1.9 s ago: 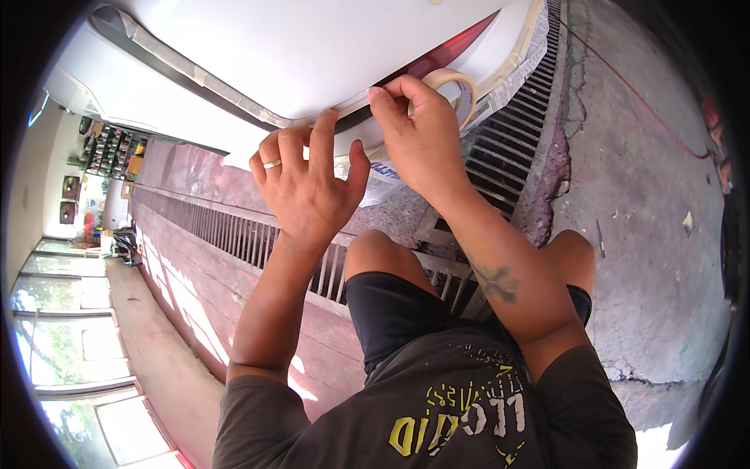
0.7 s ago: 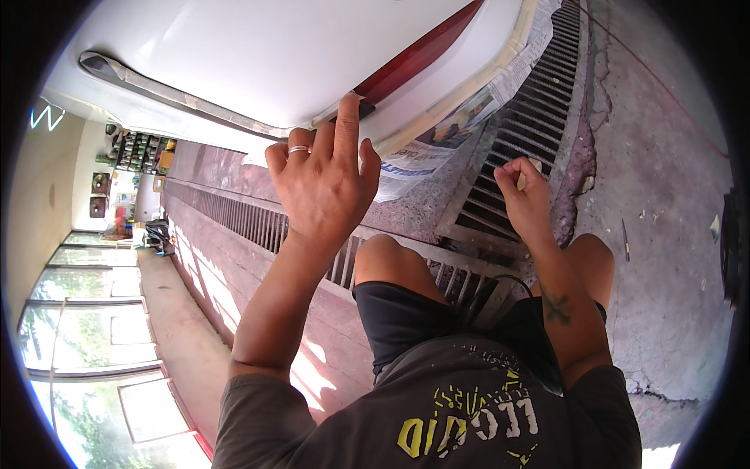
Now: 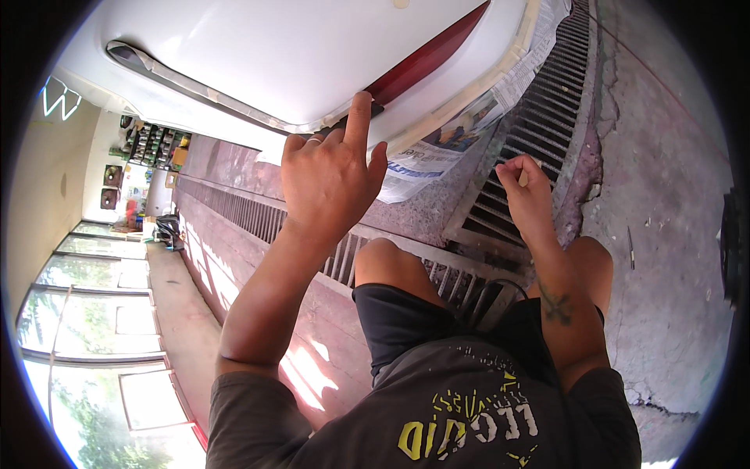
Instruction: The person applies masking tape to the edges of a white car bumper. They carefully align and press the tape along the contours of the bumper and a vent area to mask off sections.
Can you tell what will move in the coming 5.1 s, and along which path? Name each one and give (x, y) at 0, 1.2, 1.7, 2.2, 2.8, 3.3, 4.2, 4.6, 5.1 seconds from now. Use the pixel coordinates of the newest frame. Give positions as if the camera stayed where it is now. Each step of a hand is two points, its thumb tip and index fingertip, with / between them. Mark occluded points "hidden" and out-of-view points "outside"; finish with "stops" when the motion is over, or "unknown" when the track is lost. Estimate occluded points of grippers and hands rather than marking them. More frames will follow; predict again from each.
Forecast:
roll of beige masking tape: (524, 178) (533, 183) (536, 181) (523, 202) (509, 223) (436, 211) (418, 239) (412, 252) (403, 265)
left hand: (374, 148)/(363, 91) (370, 134)/(355, 101) (363, 96)/(353, 115) (339, 127)/(301, 158) (337, 136)/(309, 166) (379, 210)/(363, 208) (421, 261)/(396, 236) (400, 264)/(395, 255) (393, 267)/(385, 262)
right hand: (498, 164)/(503, 172) (511, 173)/(517, 182) (512, 167)/(517, 176) (523, 164)/(526, 171) (487, 202)/(495, 188) (445, 232)/(431, 216) (423, 266)/(407, 247) (421, 279)/(409, 265) (407, 274)/(399, 271)

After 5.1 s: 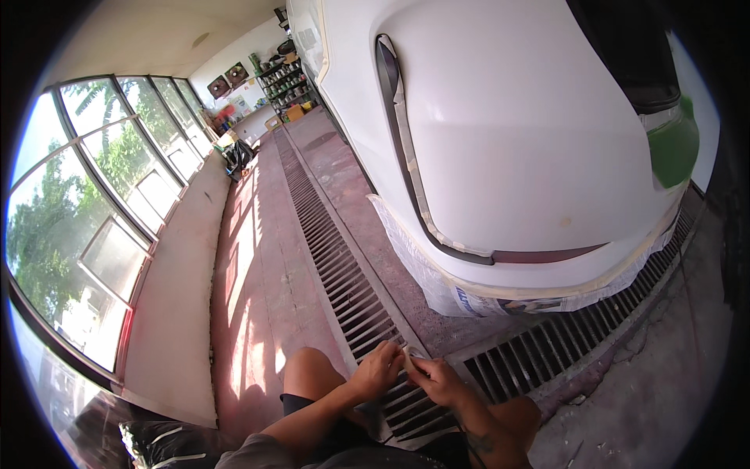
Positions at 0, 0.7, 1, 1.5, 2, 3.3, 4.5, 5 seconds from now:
roll of beige masking tape: (410, 361) (449, 347) (465, 356) (473, 342) (490, 223) outside stops
short piece of masking tape: hidden hidden hidden hidden (401, 141) (400, 49) stops
left hand: (402, 357)/(399, 349) (444, 340)/(448, 333) (453, 355)/(455, 352) (463, 339)/(461, 335) (382, 146)/(395, 143) (417, 81)/(400, 70) (420, 76)/(400, 63) (412, 66)/(395, 59)
right hand: (409, 370)/(404, 363) (444, 357)/(447, 343) (457, 359)/(473, 339) (475, 337)/(482, 318) (450, 192)/(438, 176) (427, 51)/(400, 41) (433, 53)/(402, 40) (423, 52)/(406, 42)

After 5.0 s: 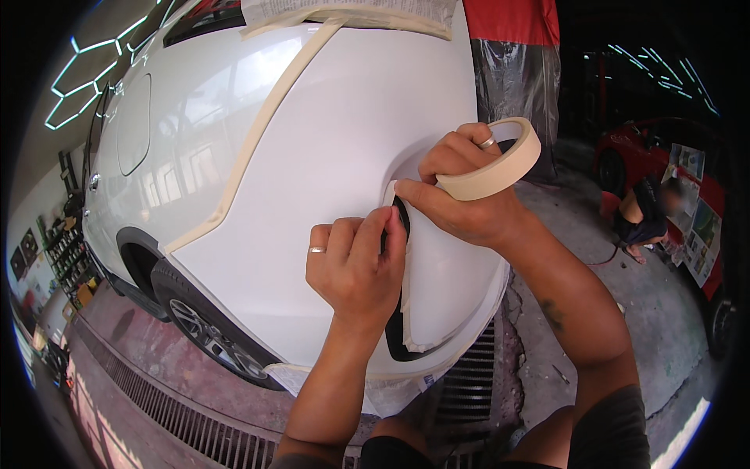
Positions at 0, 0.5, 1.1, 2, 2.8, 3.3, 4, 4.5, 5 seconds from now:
roll of beige masking tape: (490, 159) (486, 153) (478, 152) (464, 140) (463, 154) (463, 149) stops
left hand: (383, 213)/(385, 210) (381, 215)/(384, 211) (379, 219)/(381, 215) (380, 211)/(376, 208) (374, 217)/(372, 207) (374, 220)/(375, 210) (372, 231)/(365, 223) (383, 214)/(382, 203) (379, 217)/(382, 204)

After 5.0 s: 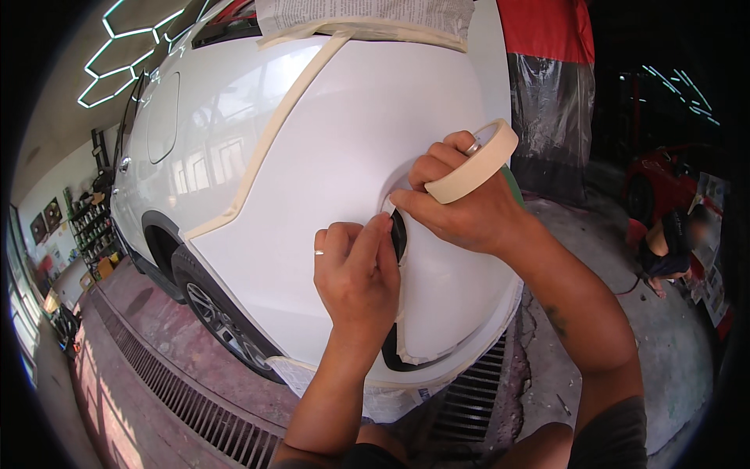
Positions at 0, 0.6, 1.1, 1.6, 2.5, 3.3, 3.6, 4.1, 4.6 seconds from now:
roll of beige masking tape: (473, 162) (475, 158) (573, 257) (538, 355) (536, 346) (539, 343) (553, 334) (550, 335) (534, 351)
left hand: (381, 227)/(383, 214) (413, 266)/(390, 222) (364, 252)/(364, 230) (366, 231)/(383, 200) (347, 215)/(391, 198) (385, 263)/(366, 194) (395, 252)/(354, 197) (320, 223)/(371, 189) (325, 263)/(382, 188)
right hand: (416, 204)/(409, 200) (410, 205)/(406, 198) (505, 256)/(509, 245) (492, 345)/(498, 338) (491, 341)/(497, 334) (498, 339)/(503, 333) (524, 325)/(525, 321) (518, 327)/(521, 323) (488, 354)/(499, 340)

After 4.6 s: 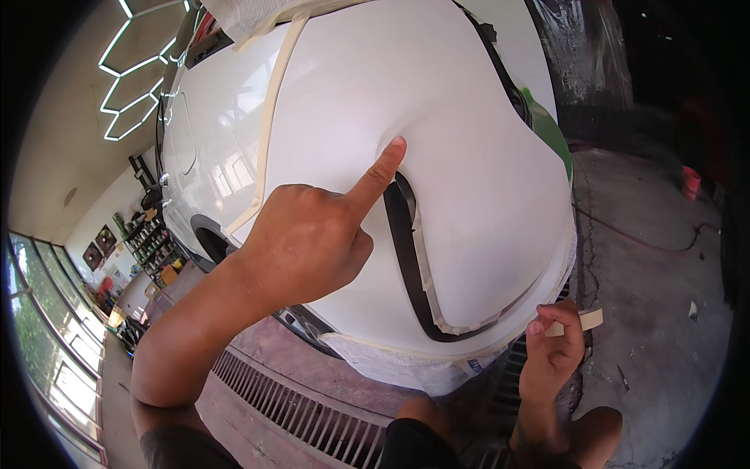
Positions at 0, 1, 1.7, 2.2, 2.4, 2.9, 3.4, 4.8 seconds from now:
roll of beige masking tape: (579, 322) (522, 296) (547, 317) (531, 347) (527, 353) (528, 305) (680, 250) (499, 128)
long strip of masking tape: hidden hidden hidden hidden hidden (475, 345) (414, 306) (407, 228)
left hand: (341, 238)/(385, 152) (500, 333)/(497, 291) (524, 344)/(524, 323) (514, 361)/(509, 349) (513, 374)/(505, 365) (450, 359)/(441, 359) (386, 333)/(377, 340) (410, 271)/(400, 255)
right hand: (528, 325)/(541, 308) (507, 344)/(548, 272) (535, 361)/(547, 316) (526, 381)/(531, 343) (526, 384)/(526, 348) (513, 322)/(492, 296) (691, 236)/(693, 217) (443, 196)/(423, 197)

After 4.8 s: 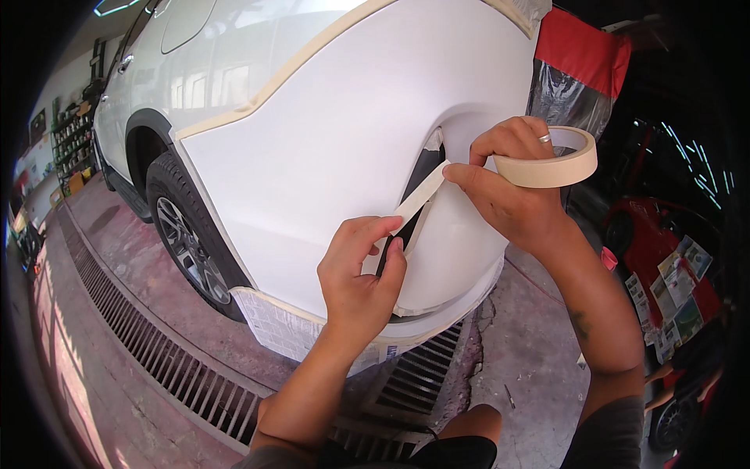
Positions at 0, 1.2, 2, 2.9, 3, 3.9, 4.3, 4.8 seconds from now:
roll of beige masking tape: (546, 156) (521, 110) (522, 106) (526, 105) (524, 102) (523, 108) stops
long strip of masking tape: (420, 196) (421, 185) (422, 188) (421, 178) (420, 176) (420, 183) stops
left hand: (396, 238)/(397, 220) (407, 223)/(403, 222) stops
right hand: (467, 182)/(458, 175) (462, 155)/(461, 152) (464, 155)/(459, 149) (463, 149)/(456, 142) (461, 147)/(456, 142) (462, 152)/(457, 146) stops

